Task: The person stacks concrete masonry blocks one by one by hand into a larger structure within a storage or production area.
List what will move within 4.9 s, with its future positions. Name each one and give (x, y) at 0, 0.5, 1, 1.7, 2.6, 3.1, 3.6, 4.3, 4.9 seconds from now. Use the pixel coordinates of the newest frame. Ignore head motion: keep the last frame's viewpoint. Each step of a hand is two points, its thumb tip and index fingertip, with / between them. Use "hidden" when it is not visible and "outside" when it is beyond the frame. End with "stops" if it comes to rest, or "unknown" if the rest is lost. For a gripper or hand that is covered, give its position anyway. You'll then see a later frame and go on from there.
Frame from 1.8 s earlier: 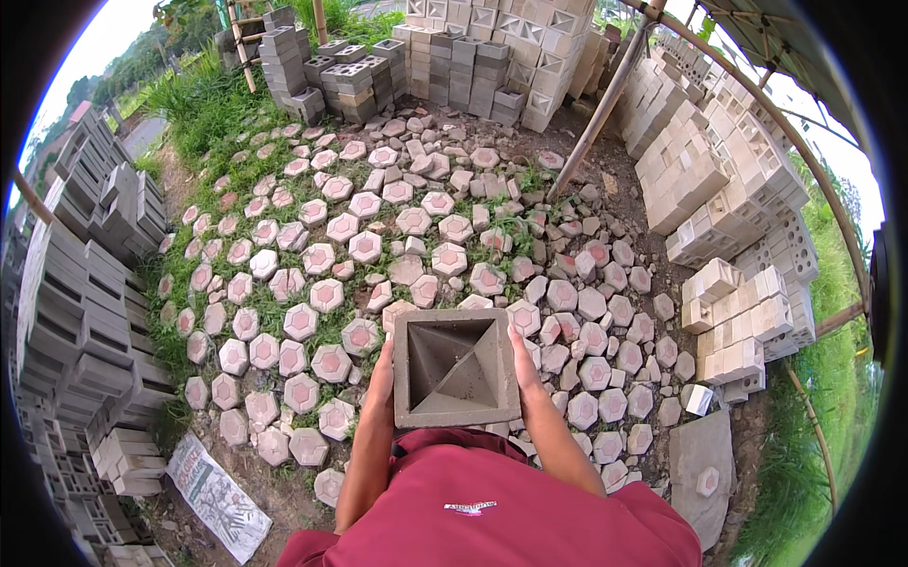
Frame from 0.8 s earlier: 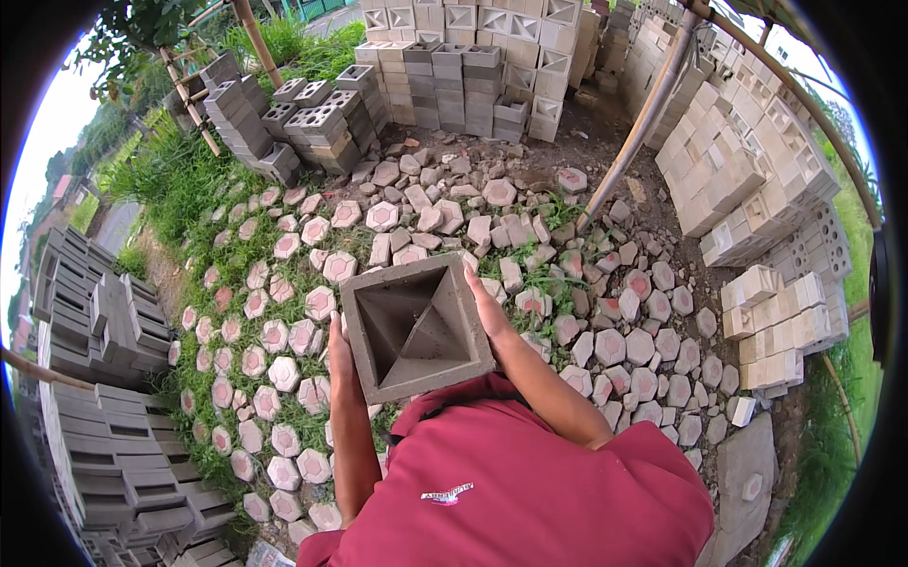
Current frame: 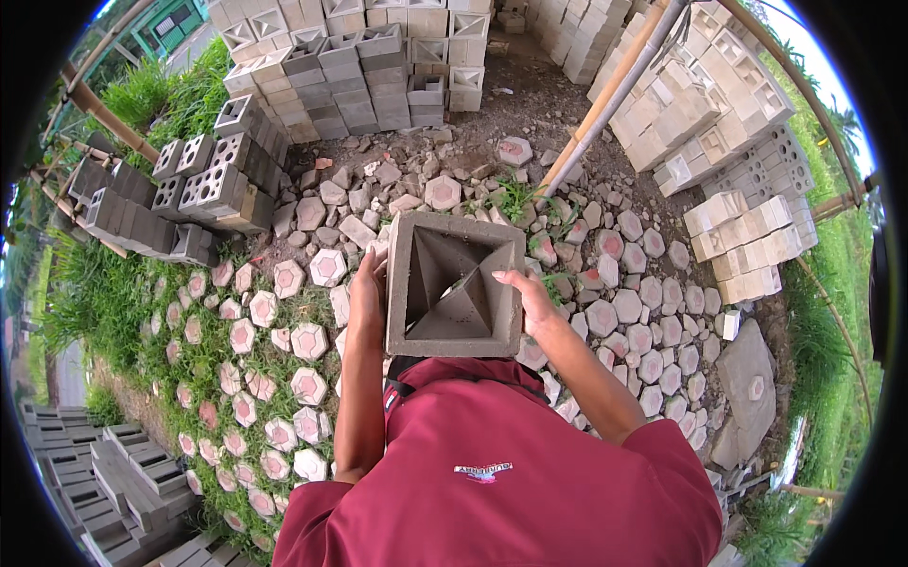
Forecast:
dark gray concrete breeze block with triangular pattern: (454, 285) (460, 206) (500, 119) (478, 90) (444, 90) (428, 73) stops
left hand: (374, 253)/(401, 252) (424, 168)/(433, 179) (472, 83)/(472, 95) (454, 96)/(455, 104) (421, 123)/(430, 119) (411, 102)/(418, 100) (406, 100)/(415, 99) (408, 96)/(415, 98) (427, 121)/(432, 121)
right hand: (505, 277)/(497, 266) (498, 254)/(494, 241) (531, 162)/(523, 158) (513, 134)/(510, 131) (470, 109)/(472, 108) (449, 85)/(450, 85) (443, 82)/(444, 82) (443, 82)/(445, 82) (442, 90)/(444, 95)

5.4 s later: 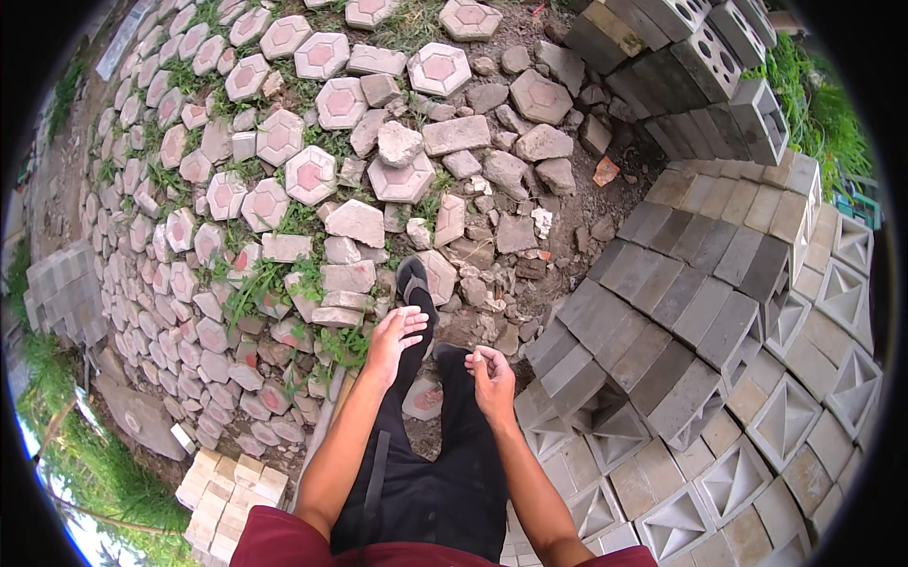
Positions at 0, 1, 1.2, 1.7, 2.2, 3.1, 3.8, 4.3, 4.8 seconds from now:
left hand: (401, 311)/(418, 310) (150, 239)/(173, 216) (120, 230)/(139, 205) (77, 286)/(85, 269) (35, 298)/(39, 285) (23, 263)/(26, 254) unknown
right hand: (478, 355)/(477, 350) (247, 136)/(264, 147) (213, 115)/(232, 121) (92, 181)/(103, 177) (29, 213)/(34, 213) unknown

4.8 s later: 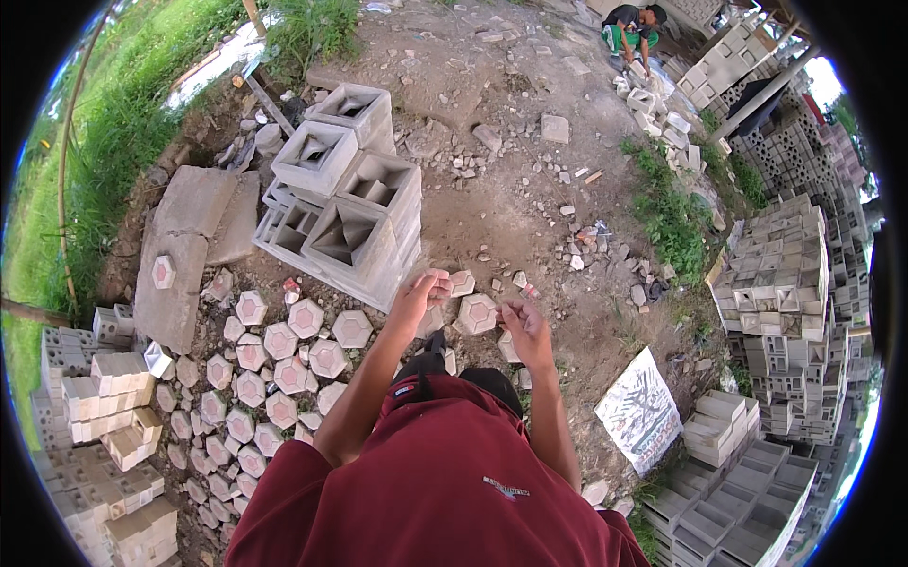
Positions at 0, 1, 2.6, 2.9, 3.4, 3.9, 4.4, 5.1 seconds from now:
light gray concrete breeze block with triangular pattern: (350, 112) (350, 112) (361, 134) (351, 133) (372, 115) (484, 146) (514, 213) (476, 336)
left hand: (431, 276)/(444, 280) (461, 142)/(471, 146) (388, 148)/(378, 153) (377, 141)/(363, 146) (406, 128)/(385, 131) (532, 152)/(507, 161) (564, 220)/(544, 231) (534, 366)/(510, 366)
right hand: (508, 312)/(505, 307) (520, 125)/(513, 127) (317, 124)/(325, 141) (315, 122)/(330, 140) (333, 105)/(344, 116) (434, 151)/(452, 159) (464, 225)/(481, 227) (405, 343)/(431, 351)

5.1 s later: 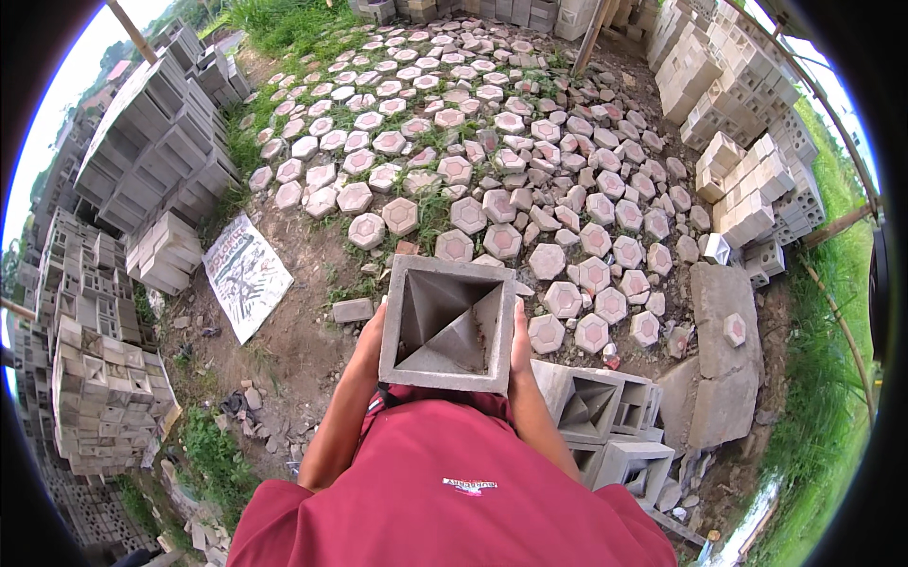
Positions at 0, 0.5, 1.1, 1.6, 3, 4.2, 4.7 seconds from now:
light gray concrete breeze block with triangular pattern: (448, 325) (462, 203) (459, 90) (460, 36) outside outside outside
left hand: (384, 298)/(407, 299) (407, 195)/(425, 204) (408, 96)/(424, 104) (418, 40)/(432, 48) outside outside outside
right hand: (520, 304)/(492, 303) (532, 200)/(502, 204) (510, 87)/(491, 96) (500, 36)/(485, 44) outside outside outside

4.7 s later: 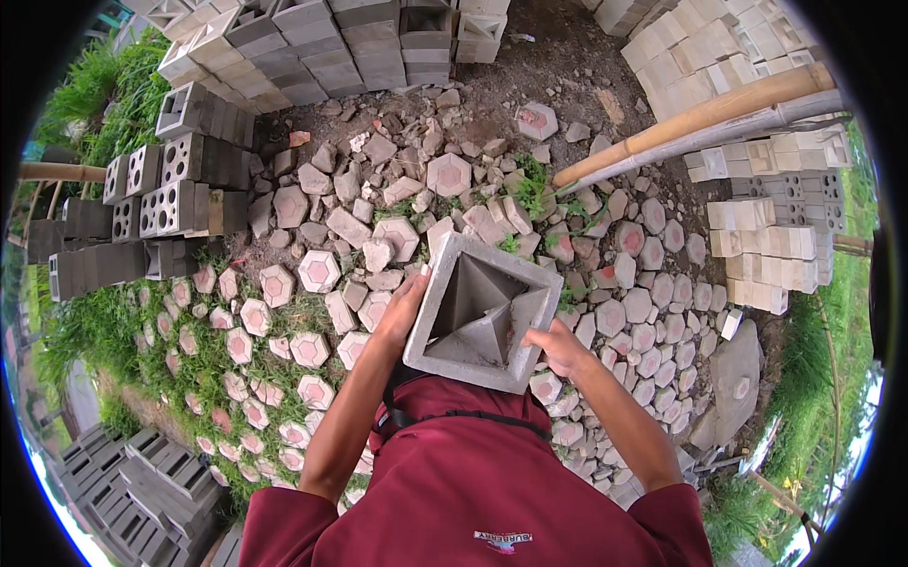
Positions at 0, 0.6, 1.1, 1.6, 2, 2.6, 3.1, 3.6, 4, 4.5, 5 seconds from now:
light gray concrete breeze block with triangular pattern: (484, 312) (516, 152) (475, 64) (447, 25) (431, 12) (421, 7) (423, 9) (423, 9) (423, 9) hidden hidden
left hand: (422, 271)/(439, 278) (466, 142)/(480, 155) (433, 62)/(449, 80) (416, 63)/(426, 57) (405, 46)/(409, 41) (394, 40)/(395, 34) (416, 46)/(419, 48) (419, 110)/(422, 107) (417, 189)/(412, 181) (485, 253)/(475, 247) (460, 319)/(453, 313)
right hand: (523, 335)/(517, 322) (562, 199)/(554, 193) (519, 99)/(514, 102) (478, 33)/(476, 35) (459, 20)/(460, 22) (447, 17)/(446, 20) (456, 5)/(456, 24) (421, 67)/(426, 75) (400, 131)/(405, 133) (393, 217)/(397, 217) (372, 306)/(372, 302)

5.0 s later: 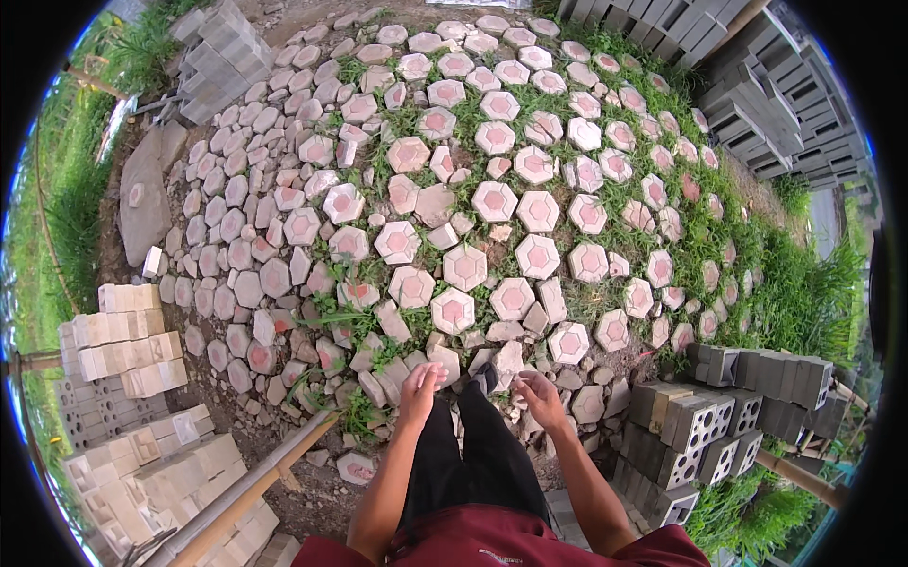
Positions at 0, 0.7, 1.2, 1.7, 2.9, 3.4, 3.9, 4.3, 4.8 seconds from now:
left hand: (433, 371)/(440, 368) (318, 206)/(327, 211) (301, 86)/(307, 94) (273, 26)/(280, 31) (225, 12)/(231, 14) outside (205, 8)/(208, 10) (190, 14)/(193, 16) (184, 43)/(186, 49)
right hand: (519, 385)/(519, 378) (380, 194)/(388, 180) (353, 64)/(360, 64) (320, 2)/(325, 3) outside outside outside outside (190, 21)/(191, 24)

